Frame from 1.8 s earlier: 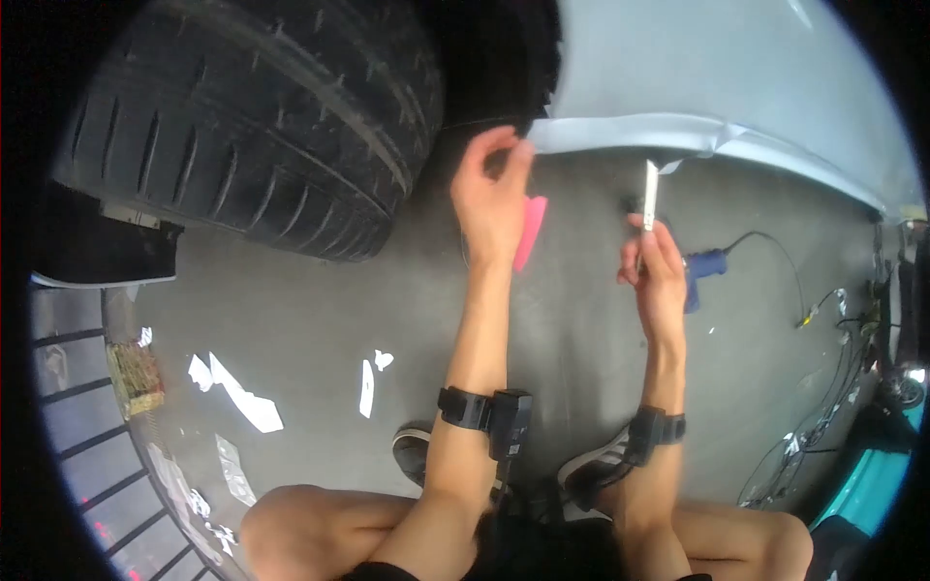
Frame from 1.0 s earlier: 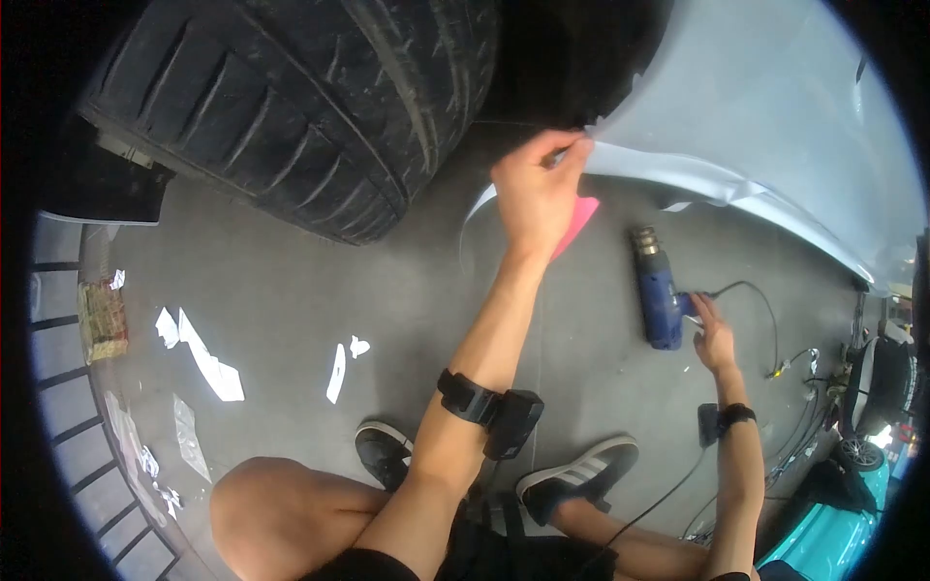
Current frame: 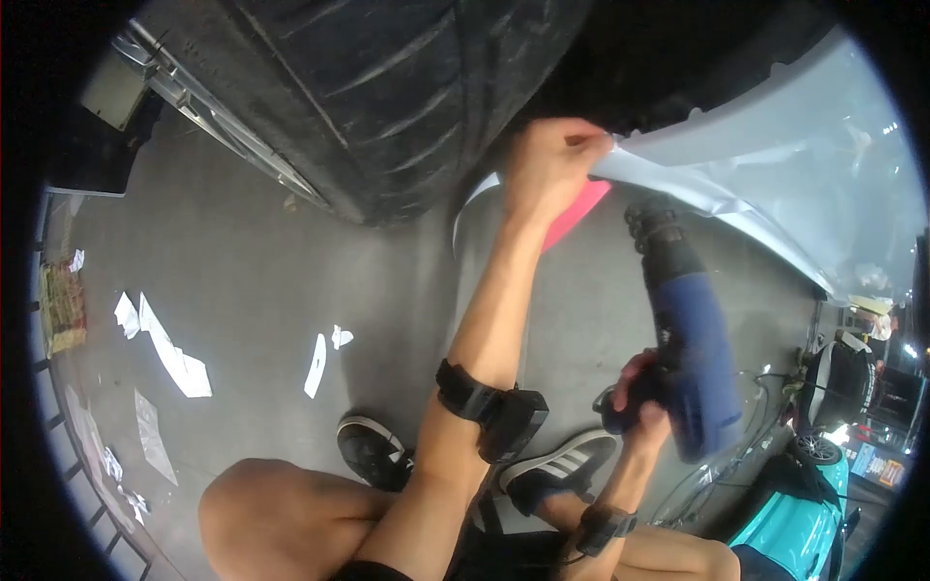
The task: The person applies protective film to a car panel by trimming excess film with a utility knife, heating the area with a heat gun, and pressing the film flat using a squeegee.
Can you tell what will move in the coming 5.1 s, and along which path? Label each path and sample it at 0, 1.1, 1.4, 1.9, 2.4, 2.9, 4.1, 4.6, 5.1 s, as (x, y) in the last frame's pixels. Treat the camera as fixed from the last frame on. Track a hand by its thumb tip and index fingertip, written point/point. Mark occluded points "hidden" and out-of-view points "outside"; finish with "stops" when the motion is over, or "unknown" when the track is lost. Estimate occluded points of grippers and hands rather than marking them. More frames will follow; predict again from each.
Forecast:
pink squeegee: (578, 208) (582, 204) (577, 207) (566, 210) (573, 197) (577, 198) (552, 215) (558, 211) (555, 208)
blue heat gun: (689, 341) (581, 309) (558, 309) (558, 309) (558, 309) (558, 309) (561, 313) (654, 346) (654, 332)
left hand: (609, 142)/(599, 135) (601, 137)/(599, 133) (601, 143)/(598, 138) (596, 145)/(596, 141) (593, 131)/(593, 128) (597, 129)/(599, 130) (591, 137)/(590, 142) stops
right hand: (640, 399)/(641, 351) (570, 342)/(600, 327) (582, 327)/(580, 322) (623, 180)/(625, 177) (609, 145)/(614, 160) (596, 182)/(602, 190) (531, 342)/(565, 333) (596, 398)/(619, 367) (612, 384)/(632, 349)

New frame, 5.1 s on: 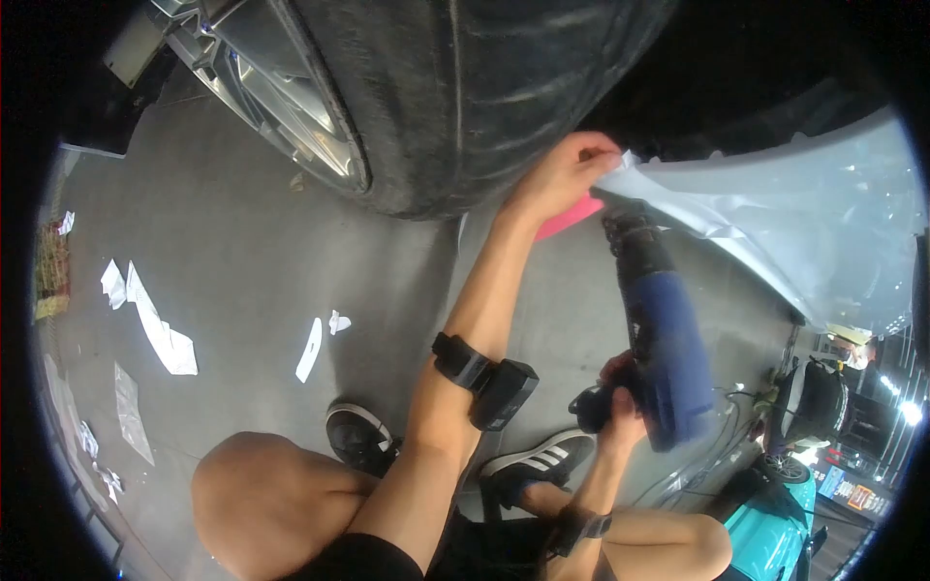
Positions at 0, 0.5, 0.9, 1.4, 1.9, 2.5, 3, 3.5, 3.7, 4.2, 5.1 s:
pink squeegee: (571, 216) (577, 219) (576, 212) (594, 217) (579, 211) (558, 248) (595, 253) (617, 209) (618, 208) (613, 201) (566, 218)
blue heat gun: (663, 338) (577, 319) (575, 321) (575, 323) (572, 321) (560, 321) stops
silver utility knife: hidden hidden hidden hidden hidden (593, 298) hidden hidden hidden hidden (605, 267)
left hand: (614, 157)/(615, 156) (615, 156)/(615, 155) (612, 151)/(606, 140) (629, 177)/(612, 152) (623, 168)/(610, 150) (545, 168)/(545, 180) (581, 192)/(591, 201) (588, 198)/(601, 191) (590, 194)/(603, 186) (587, 187)/(599, 179) (540, 198)/(557, 195)
right hand: (615, 383)/(631, 353) (574, 344)/(560, 338) (592, 353)/(568, 362) (582, 363)/(565, 376) (578, 360)/(564, 367) (570, 278)/(568, 269) (582, 257)/(588, 253) (607, 202)/(612, 202) (609, 199)/(614, 195) (606, 195)/(610, 190) (583, 253)/(591, 262)

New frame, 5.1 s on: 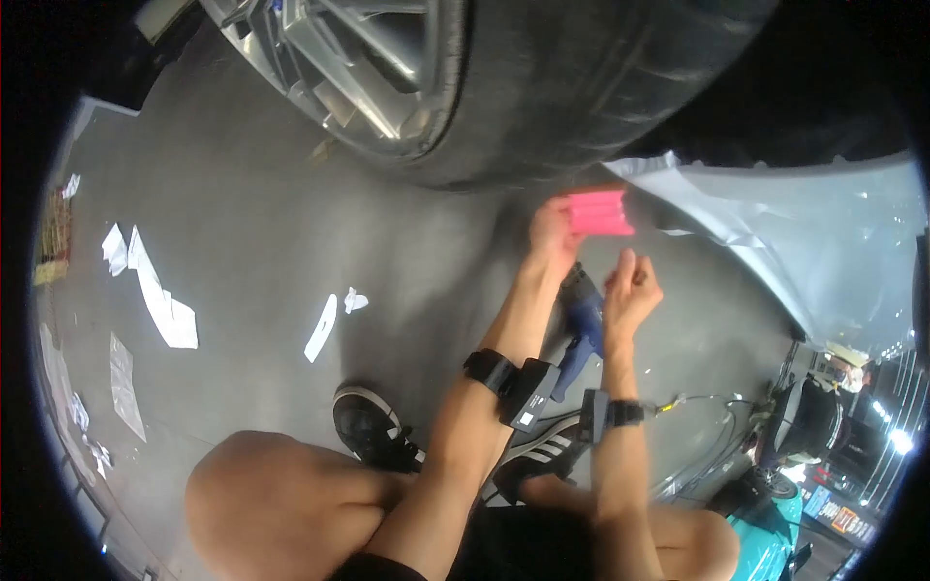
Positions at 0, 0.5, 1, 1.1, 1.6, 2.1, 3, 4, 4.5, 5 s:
pink squeegee: (599, 212) (593, 231) (583, 228) (581, 227) (583, 228) (565, 243) (584, 234) (602, 240) (622, 231) (607, 205)
silver utility knife: (634, 264) (636, 242) (621, 234) (617, 234) (618, 214) (589, 209) (623, 210) (649, 316) (652, 346) (620, 353)
left hand: (574, 190)/(591, 189) (615, 169)/(606, 149) (607, 169)/(599, 158) (603, 165)/(595, 155) (611, 170)/(605, 158) (609, 171)/(600, 162) (603, 171)/(597, 164) (617, 181)/(621, 188) (614, 178)/(627, 179) (605, 169)/(618, 172)
right hand: (613, 248)/(619, 258) (631, 262)/(627, 240) (628, 239)/(609, 238) (628, 235)/(608, 233) (629, 219)/(611, 213) (607, 198)/(578, 197) (626, 228)/(622, 220) (637, 318)/(628, 310) (640, 349)/(632, 340) (598, 360)/(582, 375)

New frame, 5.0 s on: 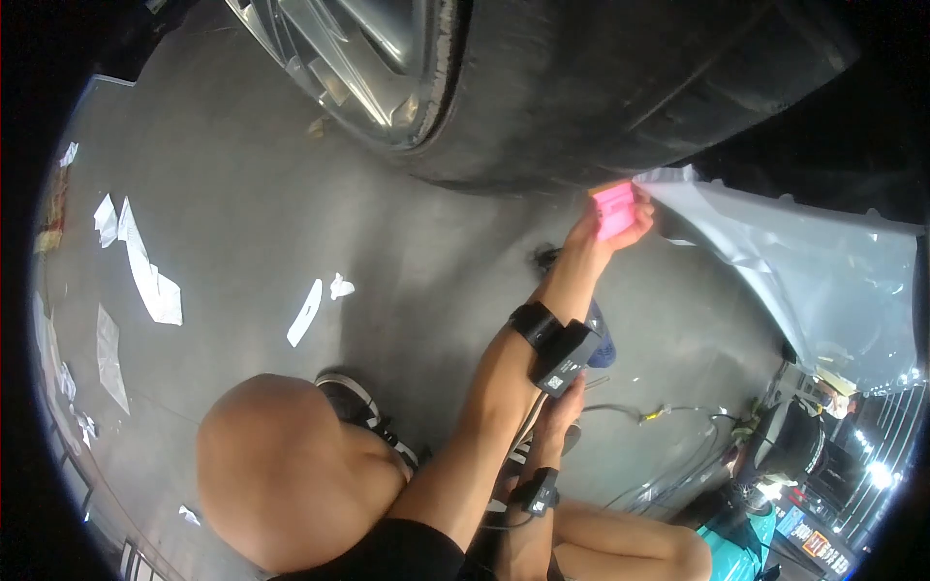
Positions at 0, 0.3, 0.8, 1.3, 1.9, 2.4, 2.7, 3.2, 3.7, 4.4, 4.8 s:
pink squeegee: (613, 209) (605, 215) (605, 211) (597, 227) (589, 222) (590, 222) (588, 223) (591, 224) (586, 221) (593, 220) (597, 223)
blue heat gun: (599, 336) (589, 326) (578, 335) (651, 346) (656, 334) (590, 308) stops
silver utility knife: (610, 363) (590, 364) (611, 379) (640, 398) (645, 392) (632, 341) (650, 227) (643, 202) (635, 208) (616, 321) (601, 377)
left hand: (616, 171)/(629, 176) (605, 164)/(623, 174) (612, 155)/(625, 170) (634, 164)/(634, 152) (633, 166)/(634, 162) (629, 165)/(628, 163) (629, 166)/(629, 164) (628, 164)/(626, 160) (627, 159)/(627, 155) (642, 171)/(644, 159) (635, 172)/(635, 163)
right hand: (587, 367)/(569, 380) (580, 349)/(564, 355) (570, 356)/(553, 346) (598, 365)/(627, 341) (625, 353)/(624, 339) (619, 320)/(600, 332) (650, 206)/(657, 202) (639, 188)/(649, 195) (632, 190)/(634, 201) (583, 331)/(563, 326) (563, 356)/(569, 339)

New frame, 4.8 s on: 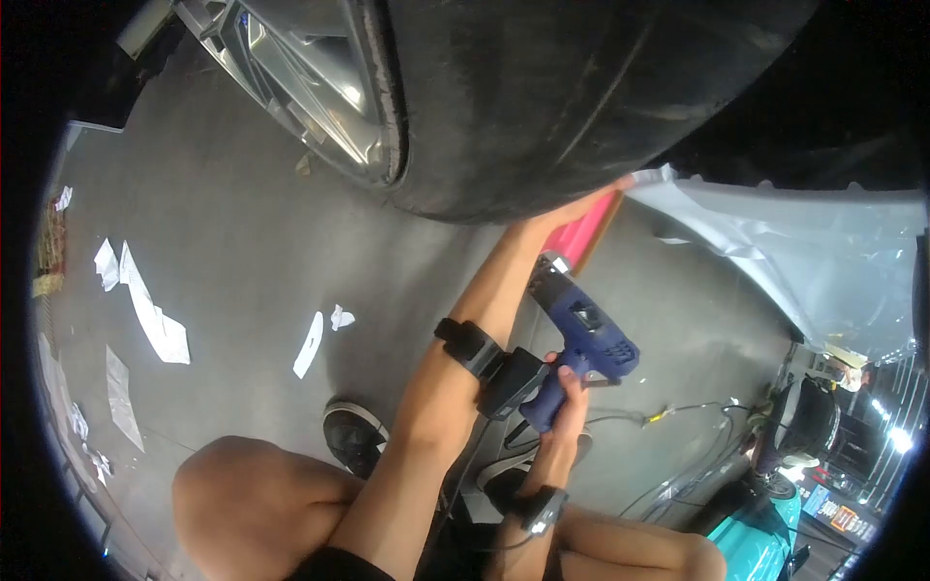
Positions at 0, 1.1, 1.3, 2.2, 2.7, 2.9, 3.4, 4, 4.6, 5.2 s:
pink squeegee: (584, 232) (580, 232) (576, 240) (627, 224) (629, 222) (630, 222) (630, 214) (626, 218) (634, 269) (651, 216)
blue heat gun: (583, 325) (594, 334) (588, 339) (534, 329) stops
silver utility knife: (602, 383) (609, 384) (611, 371) (621, 250) (622, 246) (620, 245) hidden hidden (629, 307) (649, 232)
left hand: (616, 177)/(615, 168) (577, 161)/(576, 154) (560, 168)/(557, 166) (597, 192)/(609, 197) (601, 190)/(614, 192) (600, 189)/(614, 191) (598, 185)/(611, 191) (595, 183)/(608, 188) (622, 161)/(631, 149) (649, 169)/(648, 159)
right hand: (562, 367)/(567, 349) (596, 356)/(573, 353) (588, 364)/(567, 380) (606, 214)/(615, 207) (610, 212)/(618, 206) (606, 210)/(623, 199) (600, 198)/(627, 192) (597, 201)/(625, 200) (619, 262)/(616, 257) (627, 206)/(632, 202)

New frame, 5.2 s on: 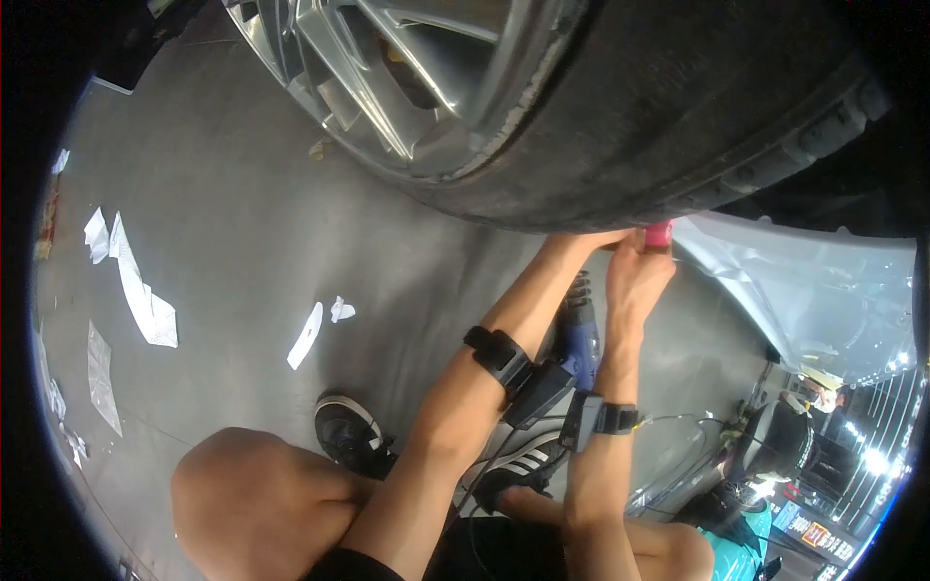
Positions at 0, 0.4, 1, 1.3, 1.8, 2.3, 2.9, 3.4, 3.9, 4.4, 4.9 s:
pink squeegee: (657, 235) (663, 223) (635, 278) (596, 249) (581, 249) (605, 240) (595, 243) (587, 245) (594, 232) (648, 249) (653, 244)
silver utility knife: (654, 250) (639, 276) (619, 310) (618, 250) (666, 215) hidden hidden hidden hidden (732, 209) hidden
left hand: (658, 192)/(656, 183) (668, 185)/(664, 174) (609, 182)/(608, 179) (590, 203)/(608, 208) (564, 218)/(575, 224) (585, 224)/(594, 219) (574, 222)/(587, 223) (570, 227)/(579, 223) (576, 215)/(584, 215) (658, 190)/(640, 176) (665, 187)/(654, 172)
right hand: (636, 224)/(640, 221) (641, 202)/(639, 206) (634, 273)/(632, 273) (617, 266)/(624, 257) (696, 228)/(694, 221) (678, 190)/(679, 162) (669, 197)/(672, 163) (691, 201)/(697, 172) (713, 193)/(713, 171) (750, 195)/(746, 168) (774, 208)/(768, 188)

